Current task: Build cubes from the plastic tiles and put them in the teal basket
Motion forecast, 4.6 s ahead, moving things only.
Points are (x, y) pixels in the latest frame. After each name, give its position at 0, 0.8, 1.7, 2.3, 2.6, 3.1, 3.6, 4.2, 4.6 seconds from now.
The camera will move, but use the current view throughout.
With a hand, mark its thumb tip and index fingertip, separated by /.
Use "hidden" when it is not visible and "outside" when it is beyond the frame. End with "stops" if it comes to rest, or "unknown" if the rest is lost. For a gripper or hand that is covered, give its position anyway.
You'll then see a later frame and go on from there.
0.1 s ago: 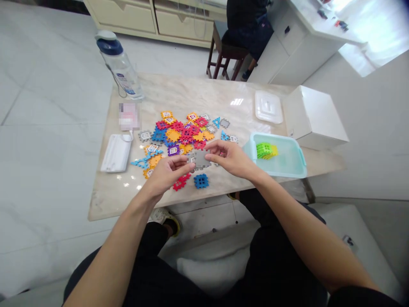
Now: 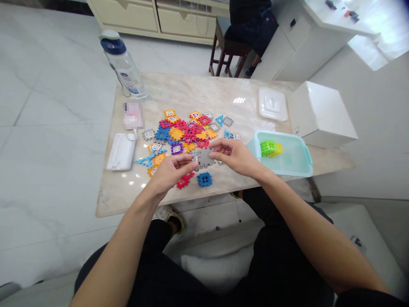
gray square tile with white window: (196, 158) (196, 163) (186, 168) (190, 168) (191, 170) (197, 164) stops
plain gray square tile: (205, 158) (204, 164) (201, 167) (200, 166) (199, 167) (204, 163) (204, 167) stops
left hand: (202, 167)/(197, 163) (203, 171)/(196, 167) (196, 166)/(204, 170) (180, 147)/(205, 156) (181, 146)/(209, 159) (198, 163)/(208, 166) (203, 172)/(205, 175) (204, 171)/(209, 165) (204, 170)/(208, 165)
right hand: (208, 156)/(207, 150) (203, 173)/(192, 157) (201, 174)/(190, 157) (198, 177)/(190, 158) (199, 177)/(189, 161) (202, 171)/(191, 152) (201, 175)/(189, 153) (199, 177)/(191, 159) (196, 182)/(190, 155)

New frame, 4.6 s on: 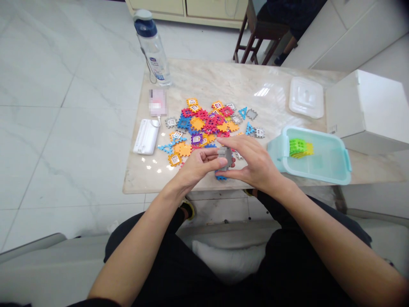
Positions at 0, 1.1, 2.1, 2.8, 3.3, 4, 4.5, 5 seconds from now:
plain gray square tile: (226, 159) (227, 154) (221, 149) (222, 149) (221, 147) (225, 152) (239, 159) (242, 168)
left hand: (229, 160)/(231, 156) (225, 160)/(226, 152) (219, 149)/(215, 151) (220, 149)/(215, 149) (220, 147)/(214, 147) (225, 152)/(220, 153) (197, 127)/(205, 140) (201, 135)/(205, 141)
right hand: (217, 173)/(215, 144) (222, 163)/(216, 145) (216, 162)/(218, 134) (222, 157)/(222, 140) (222, 157)/(223, 138) (220, 159)/(218, 145) (235, 165)/(233, 151) (241, 174)/(239, 163)

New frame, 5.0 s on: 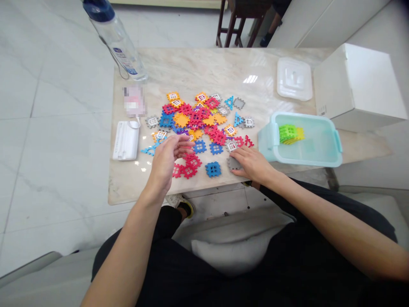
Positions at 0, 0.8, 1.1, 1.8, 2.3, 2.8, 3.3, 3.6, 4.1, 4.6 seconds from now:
gray square tile with white window: (231, 146) (231, 146) (231, 146) (234, 141) (229, 142) (223, 145) (222, 157) (234, 160) (234, 164) (233, 164)
left hand: (182, 134)/(189, 139) (189, 139)/(191, 141) (195, 143)/(198, 144) (211, 148)/(212, 150) (215, 148)/(216, 151) (208, 151)/(208, 150) (223, 156)/(217, 158) (214, 143)/(214, 149) (211, 146)/(210, 150) (211, 146)/(211, 150)
right hand: (233, 168)/(230, 158) (228, 164)/(231, 156) (227, 151)/(231, 142) (236, 140)/(235, 143) (236, 146)/(224, 139) (225, 151)/(221, 145) (221, 164)/(212, 145) (233, 166)/(228, 154) (235, 171)/(235, 163) (235, 172)/(234, 162)

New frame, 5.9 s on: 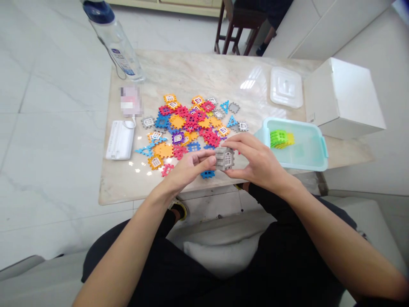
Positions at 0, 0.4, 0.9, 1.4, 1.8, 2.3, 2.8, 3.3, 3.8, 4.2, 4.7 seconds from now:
gray square tile with white window: (219, 159) (209, 157) hidden hidden hidden hidden hidden hidden hidden hidden hidden
plain gray square tile: (223, 159) (214, 157) (213, 161) (214, 163) (214, 164) hidden hidden hidden hidden hidden hidden
gray square tile with white window: (228, 159) (217, 159) (213, 162) (215, 163) (216, 165) (212, 161) (213, 161) (216, 159) (216, 161) stops
left hand: (219, 159)/(221, 157) (213, 165)/(220, 157) (213, 170)/(215, 162) (214, 173)/(218, 163) (215, 170)/(221, 158) (211, 163)/(218, 159) (212, 163)/(220, 157) (214, 160)/(219, 148) (215, 159)/(216, 149) (214, 162)/(220, 154) (215, 167)/(221, 155)
right hand: (225, 165)/(218, 147) (216, 166)/(205, 147) (208, 173)/(195, 147) (210, 175)/(198, 152) (211, 176)/(199, 155) (213, 171)/(201, 148) (216, 168)/(203, 150) (218, 165)/(206, 149) (208, 173)/(202, 149) (208, 173)/(201, 153) (208, 179)/(199, 155)

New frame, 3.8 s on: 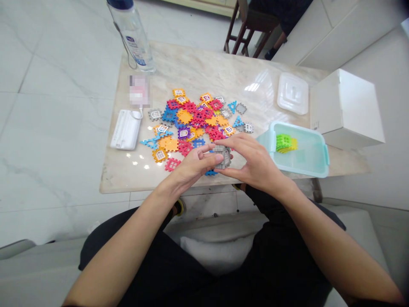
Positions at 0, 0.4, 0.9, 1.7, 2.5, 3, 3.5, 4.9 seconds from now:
gray square tile with white window: (224, 158) (224, 159) (224, 160) (215, 152) (219, 152) (221, 149) (223, 151) (228, 165)
left hand: (225, 156)/(224, 146) (225, 158)/(228, 151) (225, 163)/(228, 153) (225, 155)/(211, 161) (226, 154)/(209, 164) (223, 151)/(210, 159) (219, 145)/(213, 146) (175, 126)/(179, 130)
right hand: (216, 169)/(212, 145) (216, 169)/(211, 149) (215, 174)/(210, 150) (215, 159)/(206, 141) (216, 159)/(213, 147) (219, 156)/(213, 141) (221, 157)/(216, 140) (229, 171)/(228, 160)

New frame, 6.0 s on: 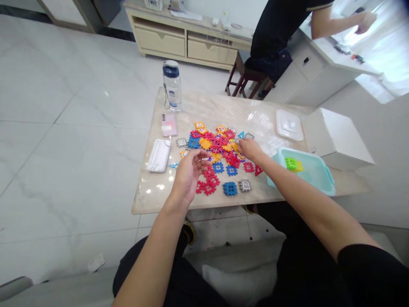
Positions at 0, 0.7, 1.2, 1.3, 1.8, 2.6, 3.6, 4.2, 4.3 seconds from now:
gray square tile with white window: hidden (241, 148) (256, 170) (256, 168) (254, 174) (248, 183) stops
left hand: (203, 150)/(204, 154) (216, 150)/(218, 154) (248, 170)/(243, 163) (253, 174)/(248, 170) (249, 167)/(243, 169) (243, 165)/(241, 169) (241, 164)/(238, 168) (234, 165)/(232, 168) (234, 165)/(232, 169)
right hand: (239, 147)/(241, 147) (245, 141)/(244, 143) (250, 179)/(256, 179) (250, 184)/(254, 180) (250, 182)/(246, 169) (248, 189)/(246, 181) (256, 157)/(255, 154) (257, 153)/(255, 150) (255, 156)/(254, 153)

